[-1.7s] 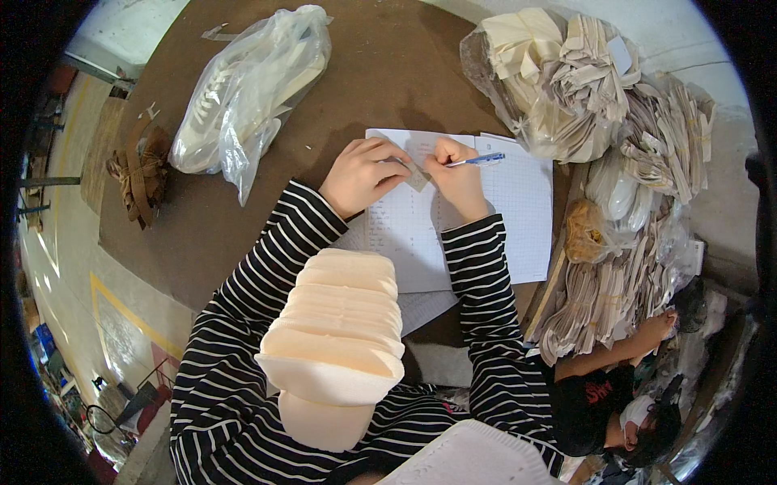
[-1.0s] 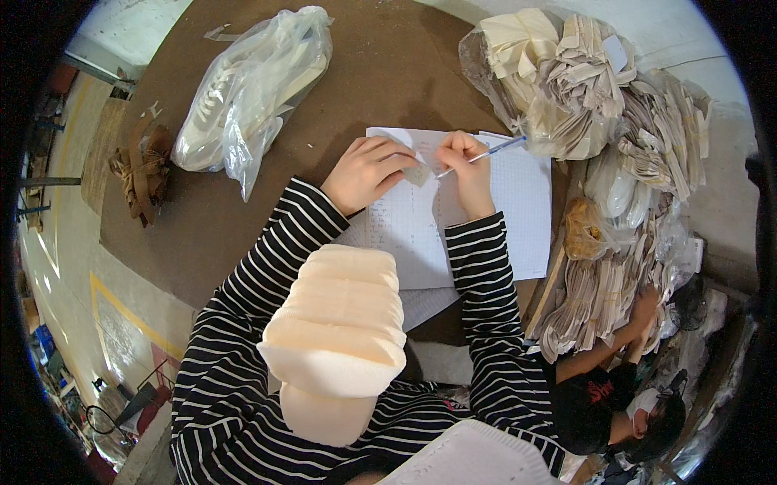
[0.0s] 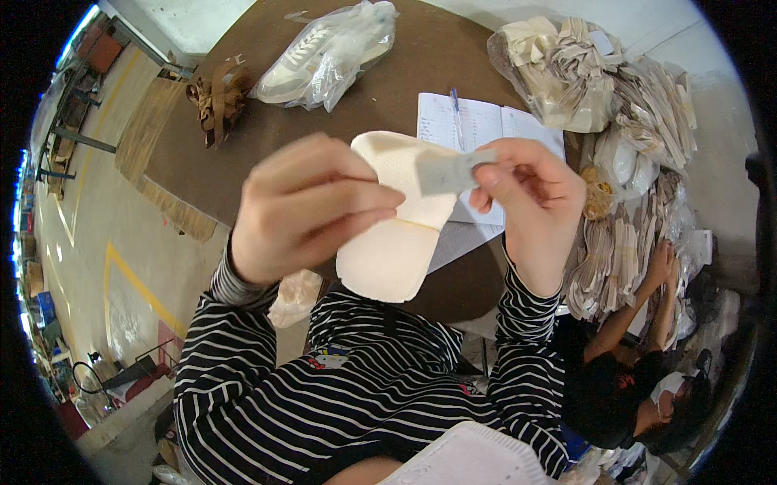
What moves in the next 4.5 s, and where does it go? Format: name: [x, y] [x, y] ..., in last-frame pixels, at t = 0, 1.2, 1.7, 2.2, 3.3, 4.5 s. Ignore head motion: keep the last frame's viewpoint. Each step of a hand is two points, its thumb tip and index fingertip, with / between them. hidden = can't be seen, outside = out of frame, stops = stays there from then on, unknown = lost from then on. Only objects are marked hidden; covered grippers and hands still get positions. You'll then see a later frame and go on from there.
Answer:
small grey paper label: [449, 173] [410, 222] stops
left hand: [370, 217]/[389, 190] [368, 191]/[369, 184] [279, 201]/[293, 169] [226, 175]/[235, 148] [244, 156]/[250, 141] [258, 145]/[267, 136]
right hand: [479, 171]/[476, 147] [450, 184]/[442, 161] [601, 180]/[601, 178] [605, 185]/[610, 188] [597, 188]/[599, 185] [620, 185]/[621, 182]

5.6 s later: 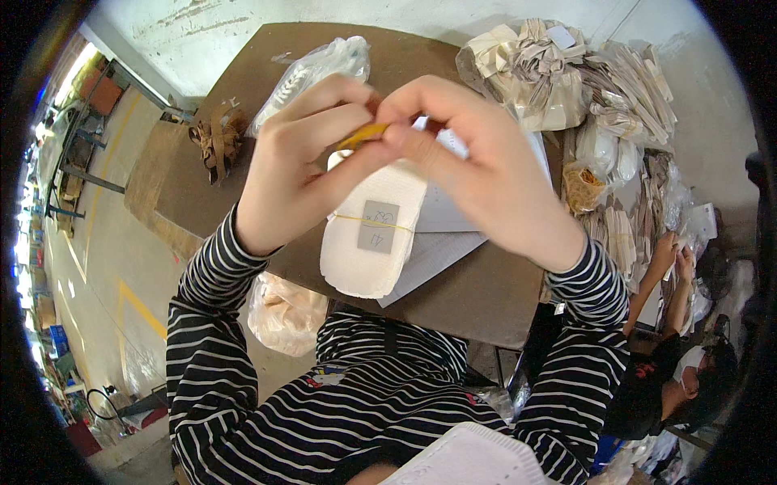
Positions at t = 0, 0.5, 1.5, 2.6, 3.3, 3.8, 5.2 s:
tall banded stack of cream pads: [370, 227] [370, 227] [370, 227] [391, 262] [393, 300] [393, 289] [314, 210]
yellow rubber band: [363, 135] [343, 164] [385, 225] [380, 204] hidden hidden [304, 212]
left hand: [391, 158]/[378, 140] [192, 144]/[216, 144] [338, 177]/[351, 181] [342, 200]/[358, 194] [378, 219]/[401, 229] [375, 237]/[386, 233] [276, 219]/[310, 200]
right hand: [397, 138]/[391, 135] [566, 249]/[496, 242] [446, 183]/[441, 164] [424, 220]/[421, 188] [453, 215]/[441, 233] [428, 219]/[422, 238] [439, 204]/[432, 184]

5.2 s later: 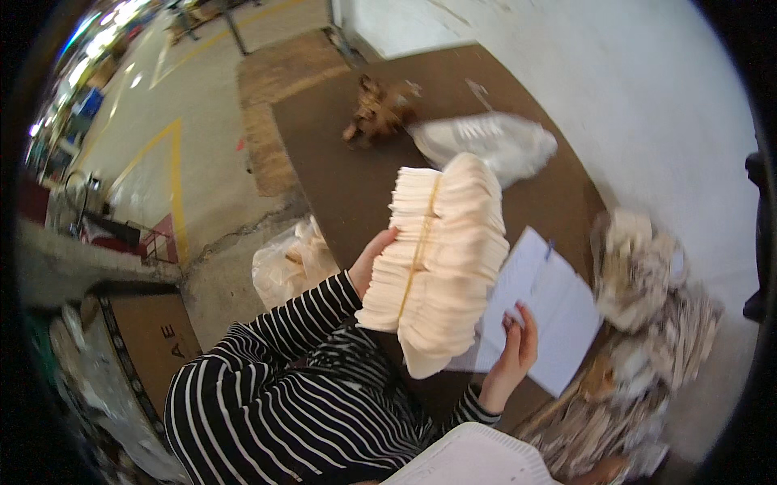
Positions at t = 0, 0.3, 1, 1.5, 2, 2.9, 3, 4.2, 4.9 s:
tall banded stack of cream pads: [437, 261] [329, 108] [346, 108] [394, 100] [435, 90] [467, 89] stops
yellow rubber band: [421, 249] [313, 109] [345, 101] [393, 95] [437, 86] [471, 87] [472, 79] stops
clear plastic bag of cream pads: [291, 264] [291, 264] [291, 264] [291, 264] [291, 264] [291, 264] [291, 264] [300, 271] [307, 268]
left hand: [388, 228]/[425, 236] [280, 113]/[316, 104] [339, 110]/[312, 97] [387, 98]/[360, 83] [434, 86]/[398, 73] [446, 143]/[450, 125] [440, 138]/[443, 125] [341, 287]/[339, 286] [335, 276]/[327, 277]
right hand: [515, 326]/[521, 305] [504, 328]/[498, 321] [502, 318]/[498, 311] [459, 323]/[458, 312] [413, 316]/[413, 308] [413, 313]/[413, 306] [414, 312]/[413, 306] [394, 293]/[390, 288] [374, 293]/[372, 288]

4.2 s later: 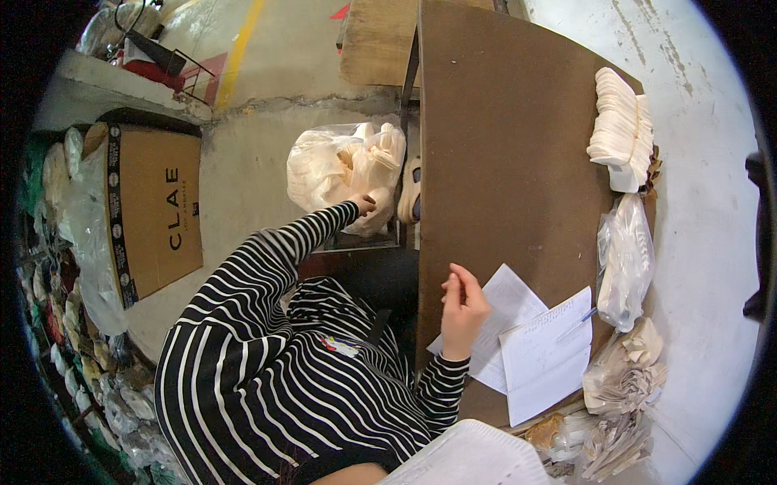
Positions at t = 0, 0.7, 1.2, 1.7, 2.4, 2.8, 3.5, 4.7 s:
tall banded stack of cream pads: [620, 129] [620, 129] [620, 129] [620, 129] [620, 129] [620, 129] [620, 129] [609, 114]
clear plastic bag of cream pads: [345, 173] [349, 171] [332, 169] [331, 160] [340, 174] [344, 175] [371, 232] [371, 232]
left hand: [377, 209]/[374, 205] [374, 191]/[364, 187] [375, 171]/[364, 167] [367, 178]/[356, 175] [362, 227]/[359, 211] [334, 242]/[338, 228] [383, 82]/[379, 66] [616, 132]/[610, 122]
right hand: [456, 277]/[454, 268] [435, 264]/[436, 258] [418, 266]/[422, 258] [420, 248]/[425, 241] [350, 225]/[362, 206] [342, 215]/[344, 208] [307, 286]/[303, 272] [336, 285]/[336, 269]

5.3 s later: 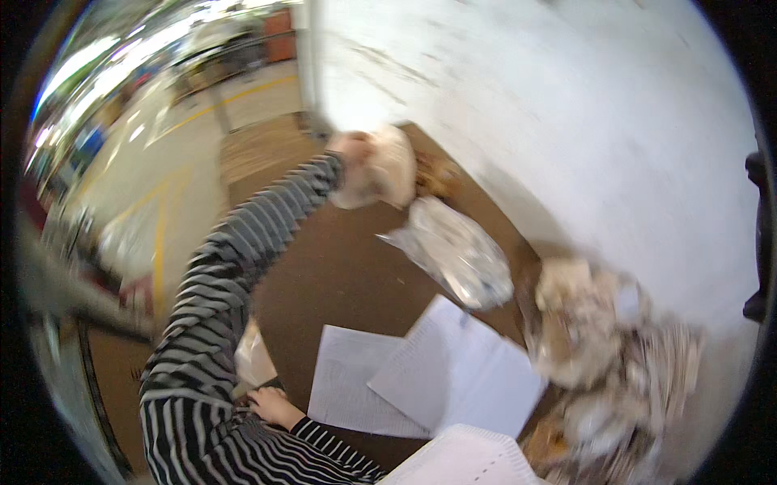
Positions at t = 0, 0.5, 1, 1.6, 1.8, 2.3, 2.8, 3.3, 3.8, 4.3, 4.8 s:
tall banded stack of cream pads: [379, 167] [516, 262] [649, 280] [629, 291] stops
clear plastic bag of cream pads: [251, 358] [251, 358] [251, 358] [251, 358] [251, 358] [252, 357] [262, 351] [265, 351] [264, 354] [255, 353] [148, 288]
left hand: [367, 150]/[368, 148] [508, 188]/[499, 181] [648, 235]/[646, 229] [520, 304]/[533, 300] [278, 269]/[285, 262] [230, 366]/[223, 359] [278, 352]/[264, 336] [266, 337]/[252, 320] [282, 355]/[278, 356] [226, 350]/[228, 349] [78, 261]/[84, 239]
right hand: [251, 412]/[250, 401] [250, 399]/[251, 390] [327, 381]/[332, 369] [300, 390]/[302, 375] [264, 409]/[262, 393] [252, 426]/[237, 421] [277, 343]/[278, 341] [281, 354]/[280, 350] [279, 353]/[277, 349] [272, 342]/[273, 338] [201, 386]/[208, 363]

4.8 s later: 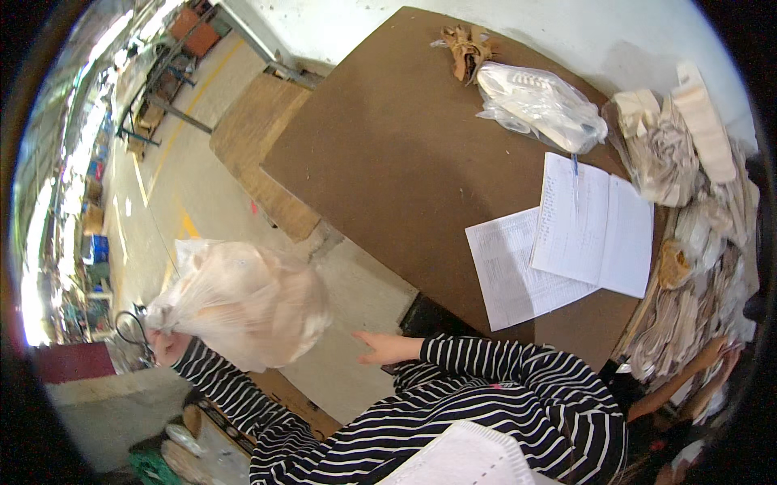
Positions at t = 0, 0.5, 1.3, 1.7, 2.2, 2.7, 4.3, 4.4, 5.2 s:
clear plastic bag of cream pads: [249, 303] [190, 187] [401, 118] [384, 113] stops
small stack of cream pads: hidden hidden [440, 240] [433, 249] [429, 186] [426, 160] [515, 255] [518, 257] [503, 286]
left hand: [163, 340]/[154, 316] [98, 274]/[77, 235] [410, 215]/[415, 165] [431, 276]/[395, 247] [433, 204]/[384, 179] [421, 184]/[377, 156] [524, 311]/[542, 291] [523, 315]/[543, 300] [487, 305]/[496, 250]
right hand: [356, 359]/[349, 332] [269, 316]/[275, 275] [475, 218]/[471, 173] [454, 276]/[464, 224] [442, 171]/[457, 132] [443, 146]/[455, 108] [561, 248]/[562, 220] [550, 261]/[564, 223] [509, 314]/[547, 238]

